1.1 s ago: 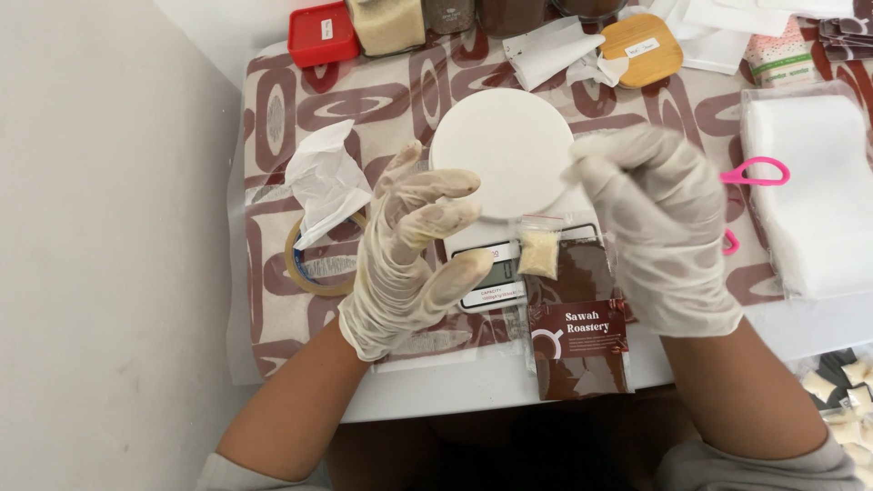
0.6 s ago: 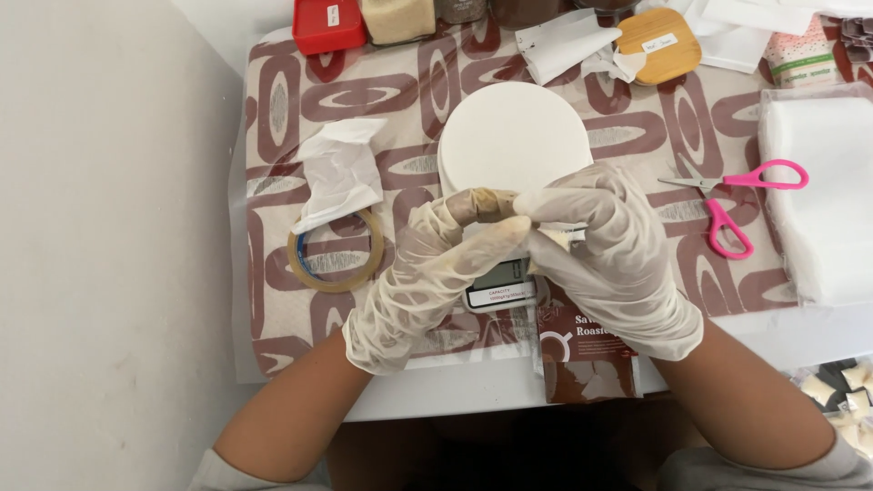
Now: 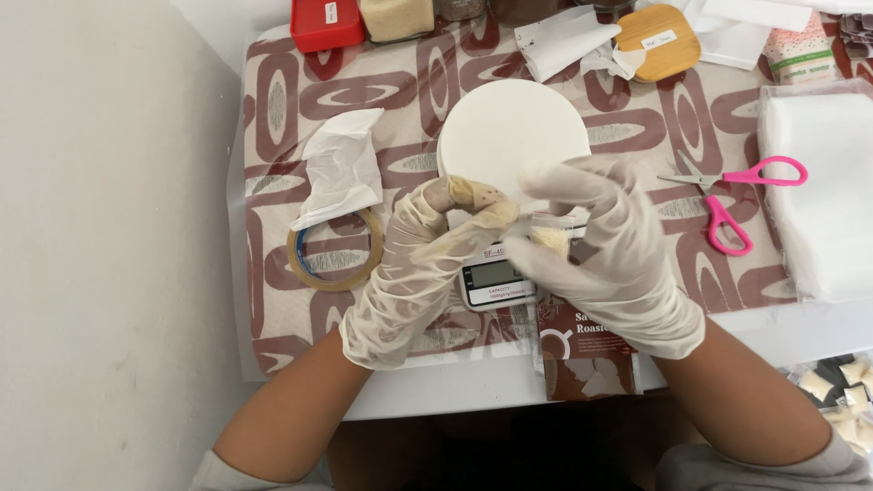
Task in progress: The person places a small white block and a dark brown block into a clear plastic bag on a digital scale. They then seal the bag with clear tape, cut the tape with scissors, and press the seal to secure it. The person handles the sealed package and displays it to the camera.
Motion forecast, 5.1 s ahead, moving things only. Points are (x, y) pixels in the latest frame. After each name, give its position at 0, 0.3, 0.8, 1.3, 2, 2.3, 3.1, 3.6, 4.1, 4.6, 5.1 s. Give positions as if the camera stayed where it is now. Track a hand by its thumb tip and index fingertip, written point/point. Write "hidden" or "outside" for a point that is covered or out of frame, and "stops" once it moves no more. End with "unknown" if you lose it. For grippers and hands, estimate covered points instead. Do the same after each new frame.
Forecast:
brown Sawah Roastery coffee pouch with small white sachet: (587, 325) (587, 325) (590, 309) (637, 235) (645, 239) (639, 250) (740, 275) (691, 265) (655, 256) (702, 251) (683, 232)
left hand: (492, 213)/(505, 201) (477, 184)/(479, 223) (499, 202)/(516, 211) (516, 239)/(522, 242) (549, 287)/(524, 280) (560, 292)/(534, 287) (504, 225)/(510, 221) (546, 290)/(565, 276) (555, 326)/(571, 297) (545, 246)/(536, 217) (559, 277)/(553, 267)
right hand: (516, 226)/(561, 188) (676, 173)/(677, 196) (601, 321)/(636, 294) (631, 257)/(674, 239) (621, 252)/(678, 219) (618, 274)/(684, 231) (731, 299)/(763, 241) (673, 286)/(733, 236) (657, 260)/(672, 226) (667, 249)/(787, 199) (632, 251)/(724, 186)

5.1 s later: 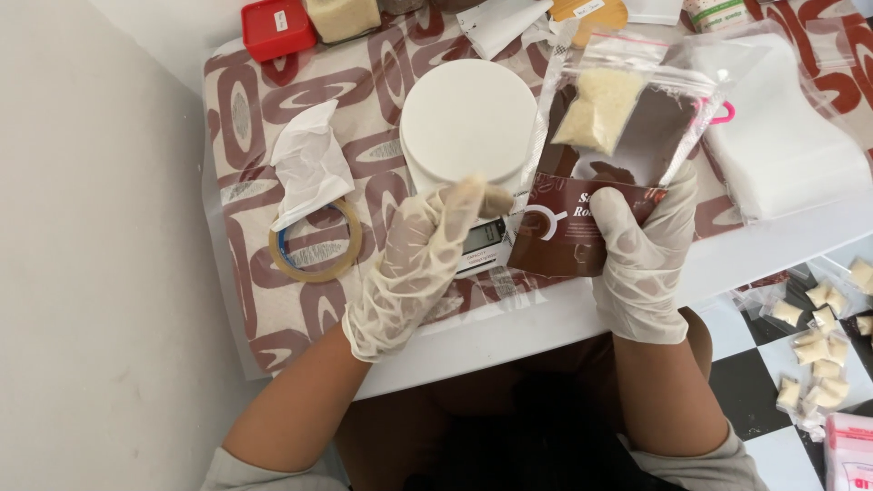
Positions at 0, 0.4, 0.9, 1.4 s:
brown Sawah Roastery coffee pouch with small white sachet: (614, 161) (579, 172) (515, 177) (506, 140)
left hand: (521, 229)/(517, 223) (525, 229)/(517, 222) (467, 203)/(501, 182) (440, 193)/(480, 187)
right hand: (581, 194)/(652, 123) (550, 188)/(595, 137) (575, 203)/(556, 172) (547, 176)/(541, 149)

